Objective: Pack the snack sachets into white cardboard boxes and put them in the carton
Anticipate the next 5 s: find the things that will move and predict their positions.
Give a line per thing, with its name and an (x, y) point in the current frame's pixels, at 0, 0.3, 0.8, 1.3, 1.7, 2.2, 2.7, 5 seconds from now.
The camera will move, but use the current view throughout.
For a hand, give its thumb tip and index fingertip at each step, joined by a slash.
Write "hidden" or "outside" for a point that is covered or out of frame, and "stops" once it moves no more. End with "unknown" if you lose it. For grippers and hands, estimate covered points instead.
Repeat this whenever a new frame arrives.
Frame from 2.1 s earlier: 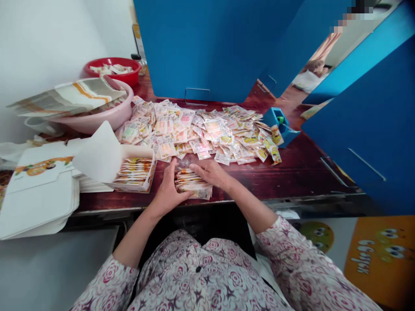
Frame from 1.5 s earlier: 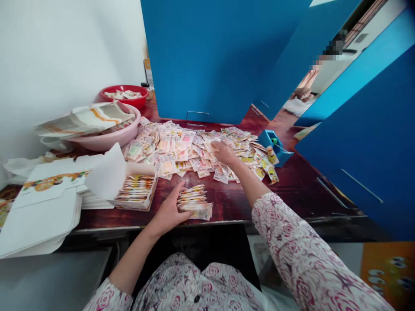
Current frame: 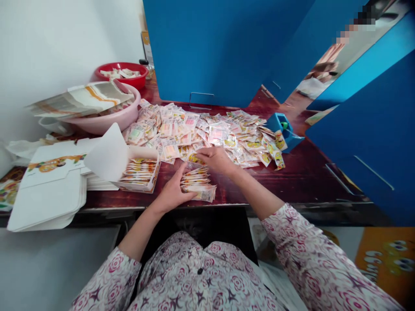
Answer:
white printed cardboard box with sachets: (138, 172) (138, 172) (138, 172) (138, 172) (138, 172) (138, 172) (162, 181) (182, 178)
stack of snack sachets: (198, 184) (197, 182) (198, 183) (197, 183) (191, 182) (198, 177) (157, 156) (178, 179)
small snack sachet: hidden hidden (218, 128) (190, 165) hidden hidden hidden hidden
left hand: (195, 193)/(187, 162) (196, 193)/(182, 159) (195, 193)/(186, 161) (193, 191)/(185, 163) (192, 192)/(183, 161) (109, 179)/(52, 163) (141, 168)/(145, 161) (161, 168)/(160, 155)
right hand: (197, 154)/(198, 160) (193, 162)/(198, 173) (220, 133)/(217, 135) (187, 171)/(185, 172) (193, 195)/(181, 168) (193, 184)/(193, 164) (152, 173)/(156, 143) (168, 180)/(166, 179)

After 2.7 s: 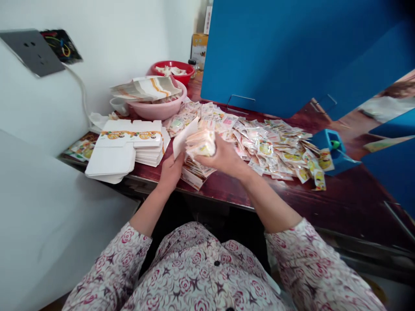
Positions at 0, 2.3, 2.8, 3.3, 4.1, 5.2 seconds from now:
white printed cardboard box with sachets: (195, 168) (213, 170) (217, 168) (216, 172) (217, 174) (220, 174)
stack of snack sachets: (201, 143) (211, 169) (218, 166) (216, 170) (213, 177) (221, 173)
left hand: (184, 151)/(185, 147) (199, 156)/(198, 145) (207, 160)/(200, 147) unknown
right hand: (195, 156)/(201, 132) (203, 167)/(199, 167) (230, 149)/(224, 149) (225, 156)/(223, 154) (207, 167)/(199, 169) (239, 164)/(232, 156)

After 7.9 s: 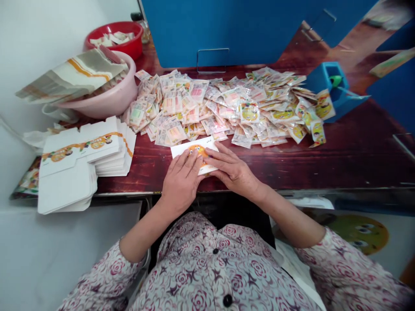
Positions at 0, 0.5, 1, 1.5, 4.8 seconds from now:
white printed cardboard box with sachets: (195, 156) (197, 160) (197, 161) (196, 161) (211, 146)
left hand: (201, 175)/(203, 156) (188, 180)/(192, 161) (183, 174)/(193, 163) (183, 181)/(187, 182) (218, 160)/(224, 156)
right hand: (211, 171)/(202, 158) (216, 170)/(209, 152) (219, 163)/(217, 165) (219, 168)/(216, 170) (363, 97)/(359, 108)

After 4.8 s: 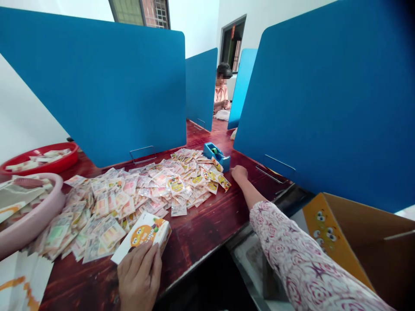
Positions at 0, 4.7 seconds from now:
white printed cardboard box blank: (14, 285) outside
left hand: (154, 251)/(157, 246) outside
right hand: (227, 162)/(230, 167) (136, 296)/(111, 304)

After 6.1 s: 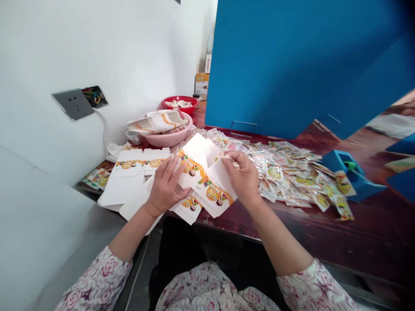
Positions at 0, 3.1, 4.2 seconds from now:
white printed cardboard box blank: (198, 180) (256, 210) (232, 175)
right hand: (224, 159)/(223, 157) (355, 160)/(309, 182) (283, 172)/(269, 153)

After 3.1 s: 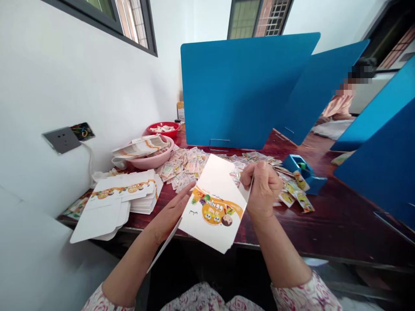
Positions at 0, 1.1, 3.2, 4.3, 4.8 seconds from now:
white printed cardboard box blank: (213, 207) (192, 183) (203, 204) (209, 201) (206, 202)
right hand: (258, 162)/(243, 181) (226, 176)/(217, 164) unknown

